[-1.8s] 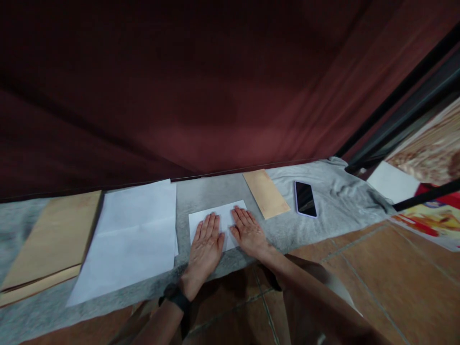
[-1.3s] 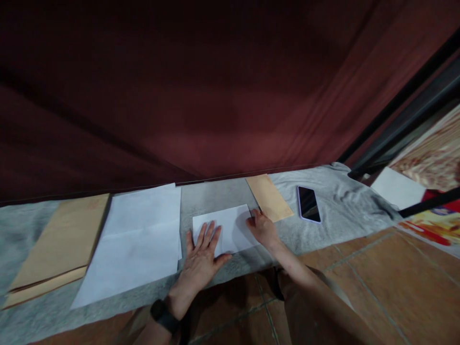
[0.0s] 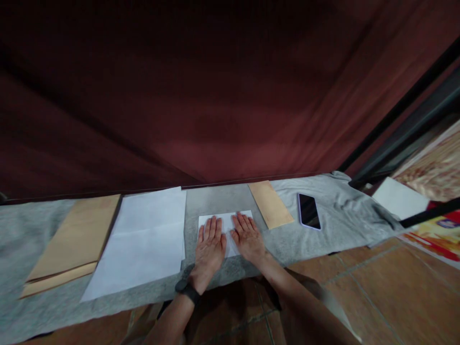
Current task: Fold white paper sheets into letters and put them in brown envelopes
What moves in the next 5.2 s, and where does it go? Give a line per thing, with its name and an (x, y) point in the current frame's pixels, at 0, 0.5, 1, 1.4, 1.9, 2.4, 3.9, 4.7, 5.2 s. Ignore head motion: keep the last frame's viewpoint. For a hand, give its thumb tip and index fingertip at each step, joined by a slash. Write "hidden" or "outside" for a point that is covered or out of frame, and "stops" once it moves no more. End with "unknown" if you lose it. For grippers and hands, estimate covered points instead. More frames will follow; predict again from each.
left hand: (221, 236)/(220, 220) (225, 234)/(227, 218) (222, 235)/(224, 219) (221, 234)/(218, 219) (214, 236)/(208, 221) (224, 235)/(222, 220) (219, 236)/(215, 220) (226, 243)/(222, 227) (220, 238)/(209, 224)
right hand: (233, 232)/(233, 217) (236, 231)/(238, 216) (227, 232)/(227, 219) (232, 231)/(234, 217) (241, 229)/(245, 214) (236, 231)/(235, 218) (243, 229)/(242, 215) (244, 233)/(244, 218) (251, 224)/(252, 218)

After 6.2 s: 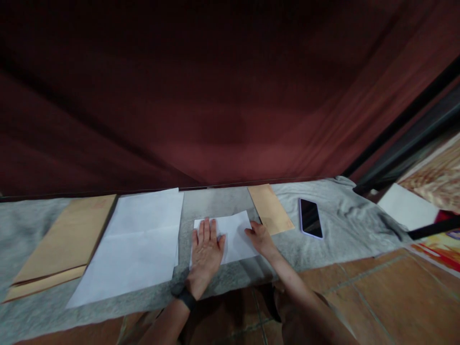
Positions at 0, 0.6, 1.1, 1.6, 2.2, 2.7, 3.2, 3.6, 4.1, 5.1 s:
folded white paper sheet: (223, 239) (223, 240) (224, 240) (223, 239) (222, 240) (222, 241) (223, 240) (224, 240) (229, 225) (228, 238)
left hand: (222, 236)/(213, 222) (227, 243)/(224, 225) (216, 233)/(203, 218) (231, 241)/(224, 224) (236, 240)/(228, 223) (221, 239)/(222, 222) (219, 236)/(212, 221) (220, 236)/(211, 221) (209, 223)/(198, 209) (216, 266)/(233, 254)
right hand: (247, 231)/(242, 228) (248, 230)/(245, 227) (248, 231)/(246, 226) (248, 231)/(247, 226) (249, 230)/(248, 225) (226, 236)/(223, 223) (235, 235)/(238, 219) (248, 229)/(250, 221) (252, 217)/(252, 219) (237, 264)/(228, 259)

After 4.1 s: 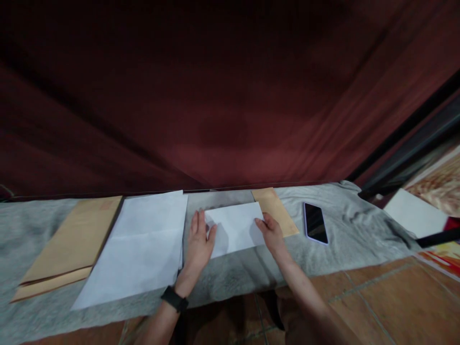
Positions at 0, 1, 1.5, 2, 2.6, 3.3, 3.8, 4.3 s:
folded white paper sheet: (233, 229) (232, 242) (233, 244) (233, 236) (231, 233) stops
left hand: (214, 227)/(202, 212) (220, 270)/(238, 259) (209, 273)/(233, 257) (222, 253)/(224, 252) (217, 240)/(215, 247) (217, 237)/(214, 243) (216, 235)/(212, 239) (217, 236)/(212, 232)
right hand: (257, 221)/(256, 223) (241, 269)/(232, 263) (259, 267)/(242, 256) unknown

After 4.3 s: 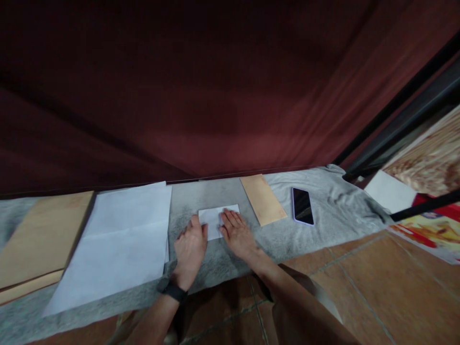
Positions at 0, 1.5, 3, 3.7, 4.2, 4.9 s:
folded white paper sheet: (219, 222) (220, 223) (220, 222) (221, 222) (222, 225) (212, 210)
left hand: (204, 226)/(199, 223) (218, 233)/(218, 217) (220, 228)/(219, 212) (208, 228)/(202, 213) (209, 228)/(204, 212) (204, 216)/(210, 212)
right hand: (222, 227)/(221, 215) (222, 229)/(222, 214) (222, 225)/(223, 211) (236, 218)/(237, 205) (235, 214)/(231, 211) (244, 198)/(236, 199)

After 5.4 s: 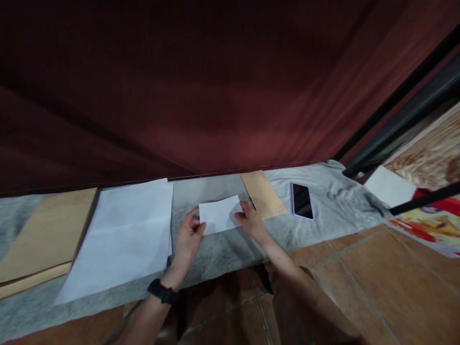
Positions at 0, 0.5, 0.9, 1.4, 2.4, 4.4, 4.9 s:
left hand: (206, 223)/(200, 210) (203, 226)/(206, 215) (225, 221)/(220, 208) (217, 224)/(210, 209) (225, 234)/(225, 215) unknown
right hand: (238, 214)/(235, 204) (228, 218)/(225, 206) (222, 226)/(219, 211) (227, 222)/(229, 207) (219, 226)/(217, 212) (234, 223)/(236, 207) (234, 223)/(236, 207)

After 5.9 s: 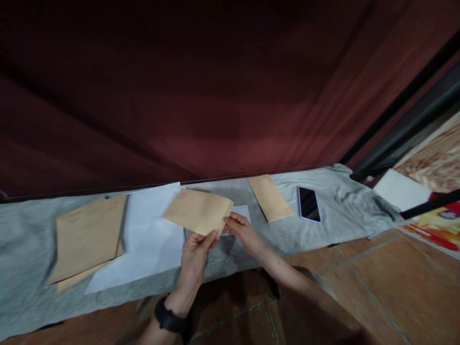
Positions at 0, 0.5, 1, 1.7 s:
small brown envelope: (198, 212) (211, 215) (221, 228) (228, 222)
left hand: (219, 231)/(213, 234) (240, 246)/(239, 259) (225, 245)/(227, 211) (218, 237)/(224, 208)
right hand: (224, 220)/(218, 218) (234, 216)/(233, 217) (248, 229)/(245, 226) (253, 213)/(253, 212)

